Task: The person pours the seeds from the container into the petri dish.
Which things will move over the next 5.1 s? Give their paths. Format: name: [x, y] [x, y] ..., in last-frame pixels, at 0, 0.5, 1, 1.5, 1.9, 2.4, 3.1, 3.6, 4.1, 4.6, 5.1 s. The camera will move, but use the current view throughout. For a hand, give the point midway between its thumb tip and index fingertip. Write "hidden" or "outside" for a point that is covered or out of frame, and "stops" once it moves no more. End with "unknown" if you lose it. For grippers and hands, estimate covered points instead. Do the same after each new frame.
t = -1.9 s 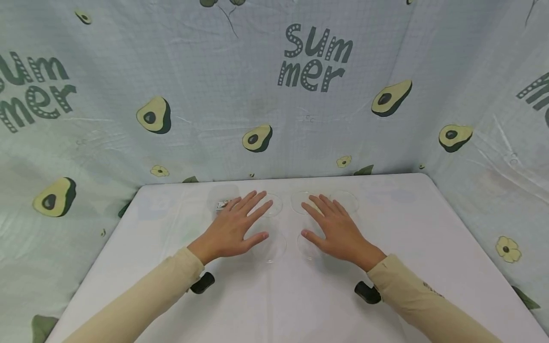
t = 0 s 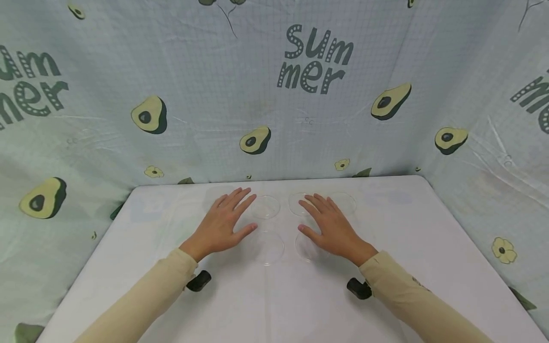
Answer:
left hand: [252, 210] [245, 208] [240, 206] [235, 204] [231, 201] [228, 200] [223, 198] [219, 197] stops
right hand: [296, 215] [291, 213] [289, 212] [288, 212] [286, 210] [283, 208] [278, 206] [274, 204] stops

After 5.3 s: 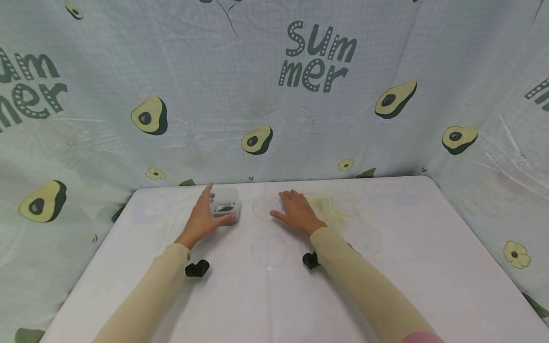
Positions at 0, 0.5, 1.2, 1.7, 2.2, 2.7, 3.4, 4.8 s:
clear plastic seed container: [225, 205] [227, 202] [232, 199] [234, 199] [238, 201] [241, 202] [244, 202] [247, 200]
left hand: [219, 199] [221, 199] [226, 197] [230, 196] [233, 196] [237, 196] [241, 198] [248, 195]

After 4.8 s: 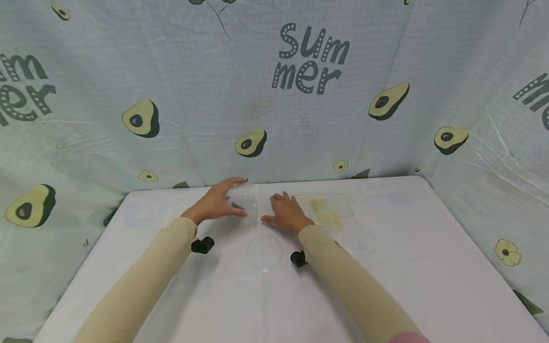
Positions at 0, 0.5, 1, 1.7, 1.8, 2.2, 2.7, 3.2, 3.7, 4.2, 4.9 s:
left hand: [243, 197] [243, 196] [245, 196] [248, 196] [249, 196] [250, 197] [249, 197] [248, 198] [244, 197] [237, 194] [226, 198]

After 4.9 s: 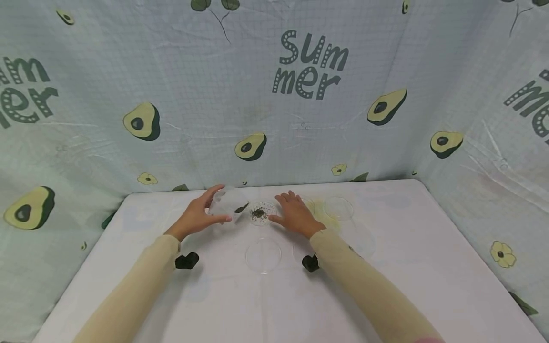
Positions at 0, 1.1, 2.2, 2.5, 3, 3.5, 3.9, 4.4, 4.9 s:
clear plastic seed container: [229, 205] [221, 212] stops
left hand: [225, 201] [216, 208] [224, 210] [237, 216] [252, 233] [263, 255] [265, 260] [265, 259] [265, 249]
right hand: [269, 207] [267, 215] [267, 225] [270, 224] [275, 223] [282, 220] [287, 217] [292, 212] [294, 209]

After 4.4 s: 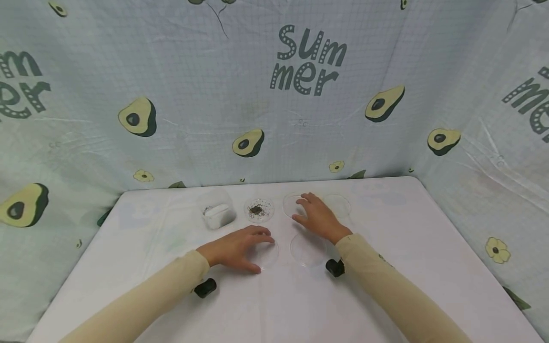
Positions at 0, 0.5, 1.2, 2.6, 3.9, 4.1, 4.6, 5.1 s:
clear petri dish lid: [261, 252] [261, 245] [259, 223] [261, 210] stops
left hand: [264, 257] [264, 246] [261, 222] [264, 208] [263, 209] [264, 209] [256, 209] [246, 209]

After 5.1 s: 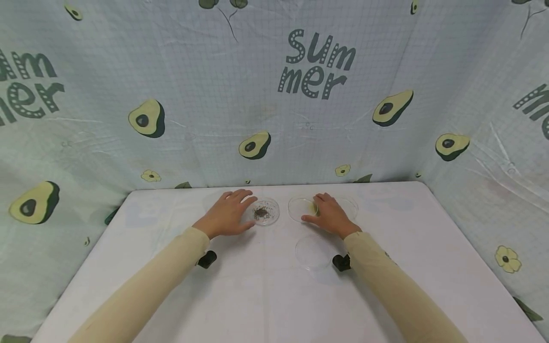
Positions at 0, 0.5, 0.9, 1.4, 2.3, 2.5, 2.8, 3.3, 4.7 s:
clear plastic seed container: [222, 207] [222, 207] [222, 207] [222, 207] [222, 207] [223, 210] [224, 209] [224, 207] [237, 200]
left hand: [251, 211] [241, 208] [233, 206] [222, 206] [213, 207] [214, 208] [214, 207] [217, 203] [229, 199]

